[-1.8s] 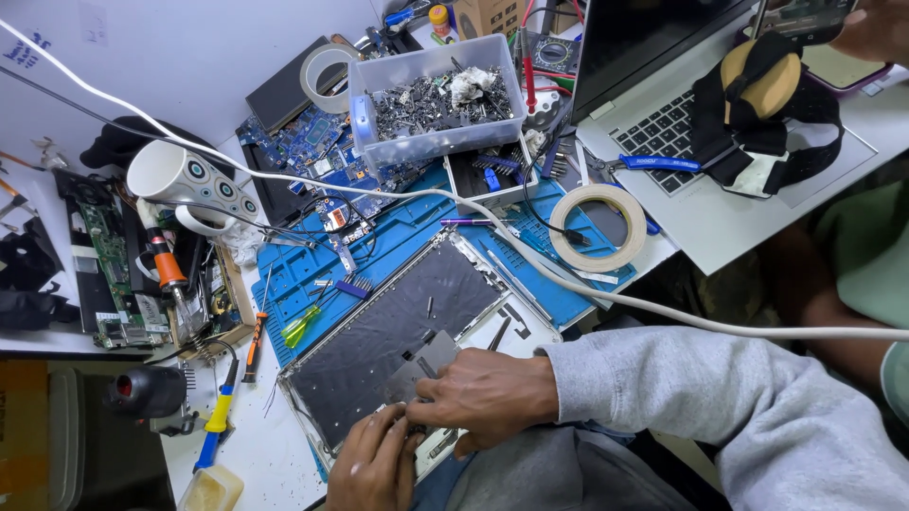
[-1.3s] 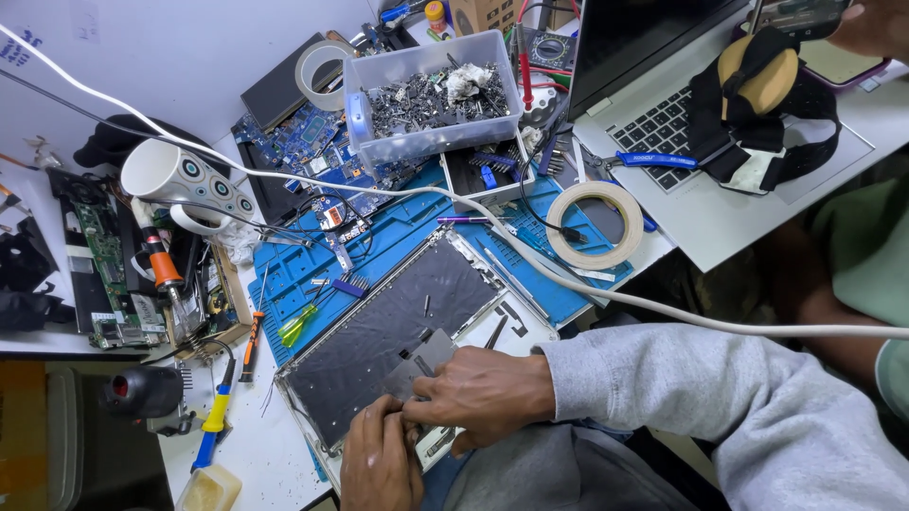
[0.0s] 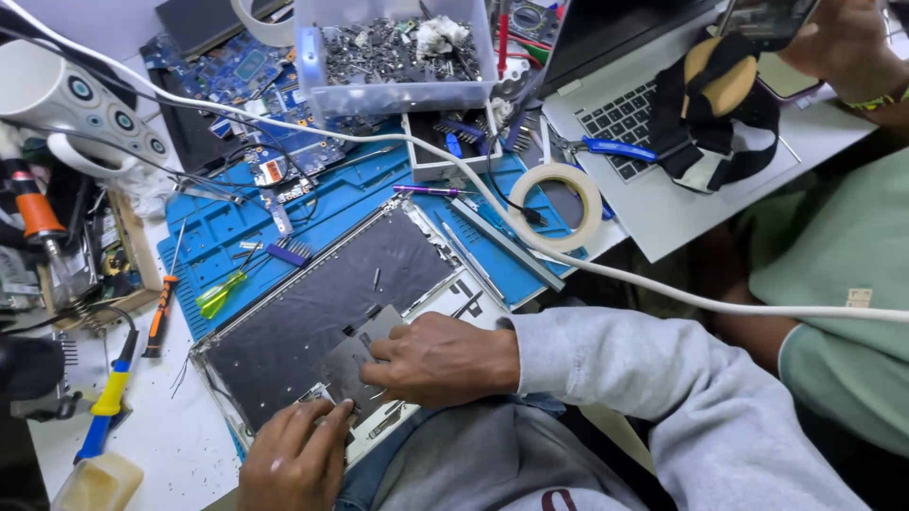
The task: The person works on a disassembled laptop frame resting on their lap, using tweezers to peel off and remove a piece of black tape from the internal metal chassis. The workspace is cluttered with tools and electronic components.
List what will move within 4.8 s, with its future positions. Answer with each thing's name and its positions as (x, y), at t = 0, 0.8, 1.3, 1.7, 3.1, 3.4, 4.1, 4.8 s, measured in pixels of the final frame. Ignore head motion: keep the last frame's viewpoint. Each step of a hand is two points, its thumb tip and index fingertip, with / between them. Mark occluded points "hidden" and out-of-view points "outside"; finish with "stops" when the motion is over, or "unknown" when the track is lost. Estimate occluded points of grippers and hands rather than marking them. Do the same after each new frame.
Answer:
left hand: (348, 427)/(346, 407) (345, 417)/(354, 397) (343, 420)/(355, 397) (351, 416)/(352, 393) stops

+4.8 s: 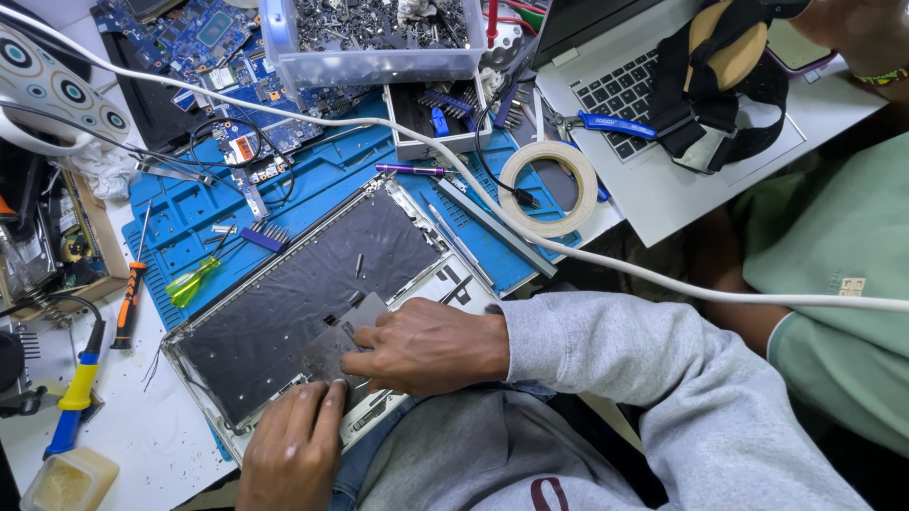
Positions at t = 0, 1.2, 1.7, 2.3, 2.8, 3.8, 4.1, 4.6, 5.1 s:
left hand: (338, 401)/(339, 383) (325, 404)/(336, 394) (325, 406)/(334, 398) stops

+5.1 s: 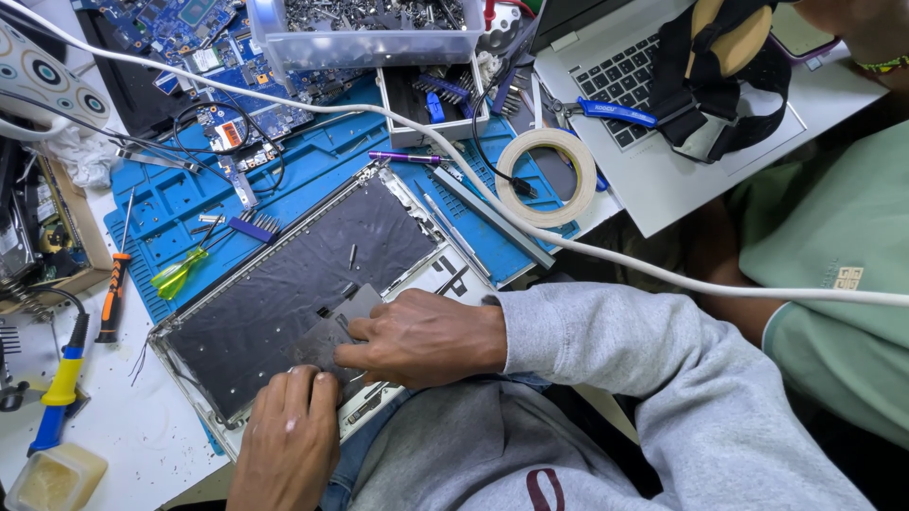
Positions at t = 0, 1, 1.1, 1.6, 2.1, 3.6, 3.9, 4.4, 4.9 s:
left hand: (318, 397)/(327, 395) (339, 399)/(330, 369) (329, 402)/(323, 374) (316, 391)/(314, 388) (315, 405)/(322, 381) (324, 404)/(333, 386) (319, 391)/(331, 385) (325, 391)/(331, 383) (330, 388)/(329, 384)
right hand: (368, 381)/(363, 354) (366, 370)/(361, 354) (373, 357)/(362, 353) (364, 373)/(363, 353) (370, 379)/(364, 353) (365, 373)/(362, 354) (368, 378)/(361, 353) (368, 377)/(363, 353) (374, 358)/(364, 353)

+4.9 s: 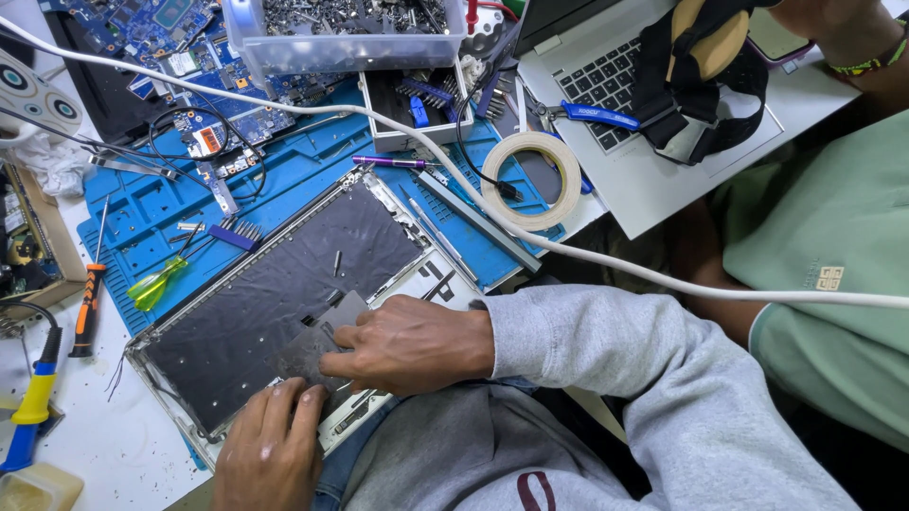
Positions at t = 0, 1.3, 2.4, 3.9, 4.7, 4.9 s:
thin metal tweezers: (436, 288) (435, 289) (434, 288) (341, 359) (365, 317) (370, 307)
left hand: (316, 397)/(315, 394) (317, 398)/(315, 392) (319, 400)/(319, 397) (264, 432)/(284, 399) (272, 430)/(286, 399) (302, 421)/(294, 404)
right hand: (360, 366)/(350, 361) (354, 374)/(349, 363) (360, 366)/(348, 362) (354, 357)/(349, 345) (314, 383)/(312, 383) (311, 388)/(329, 386)

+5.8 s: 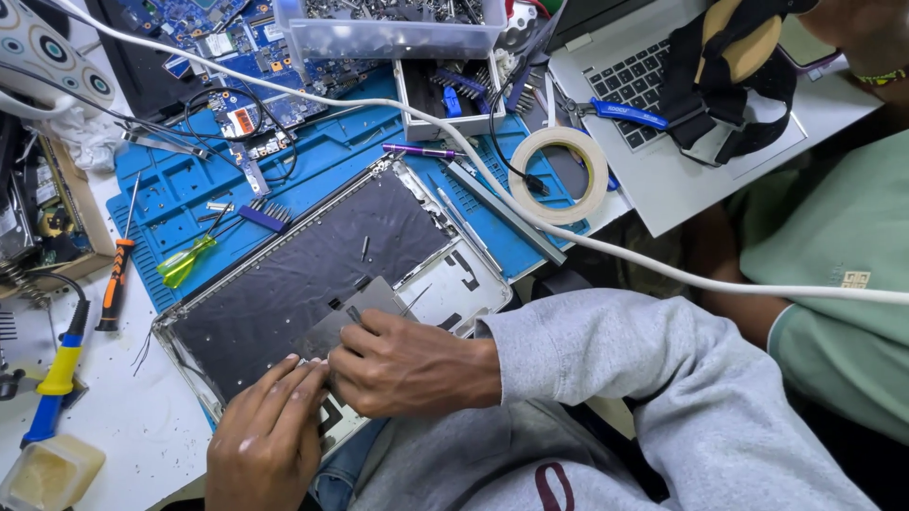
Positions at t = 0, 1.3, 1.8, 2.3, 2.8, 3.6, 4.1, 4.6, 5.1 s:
thin metal tweezers: (418, 298) (419, 299) (416, 306) (418, 306) (416, 308) (417, 314) (437, 270) (423, 261) (424, 266)
left hand: (315, 393)/(325, 368) (301, 396)/(320, 357) (302, 397)/(320, 358) (303, 394)/(321, 356) (306, 393)/(320, 356) (305, 394)/(319, 358) (288, 401)/(316, 357) (289, 382)/(310, 346) (304, 350)/(320, 316)
right hand: (336, 366)/(360, 371) (341, 374)/(357, 375) (345, 382)/(375, 392) (339, 377)/(362, 382) (340, 382)/(366, 390) (339, 383)/(364, 389) (352, 330)/(355, 331) (352, 309)/(362, 317) (341, 310)/(363, 326)

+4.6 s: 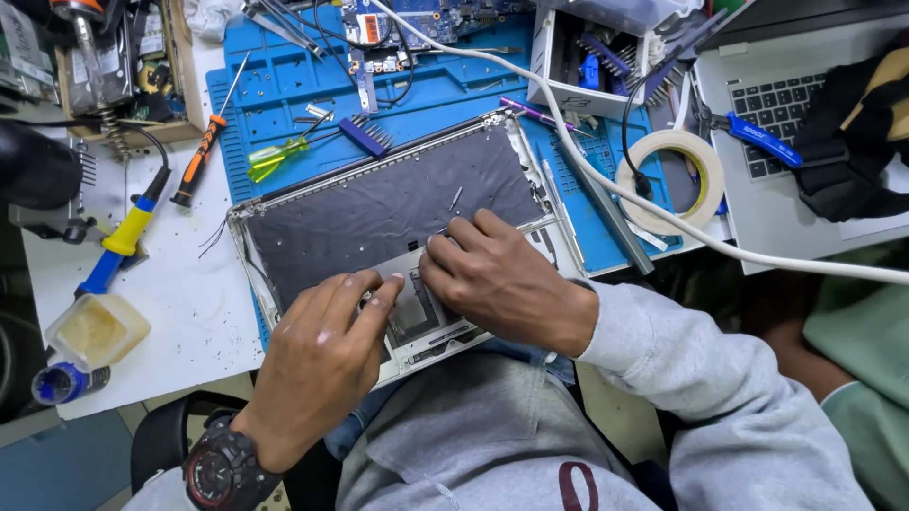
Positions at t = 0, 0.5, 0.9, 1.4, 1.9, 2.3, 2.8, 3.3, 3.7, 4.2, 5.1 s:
left hand: (364, 308)/(395, 280) (384, 282)/(408, 253) (412, 280)/(411, 271) (407, 276)/(411, 273) (411, 273)/(411, 273) (409, 272)/(415, 273) (416, 275)/(418, 274) stops
right hand: (441, 257)/(448, 268) (432, 254)/(446, 277) (431, 267)/(449, 281) (437, 263)/(456, 284) (436, 262)/(454, 284) (436, 265)/(452, 283) (437, 269)/(452, 286) (440, 269)/(454, 288) stops

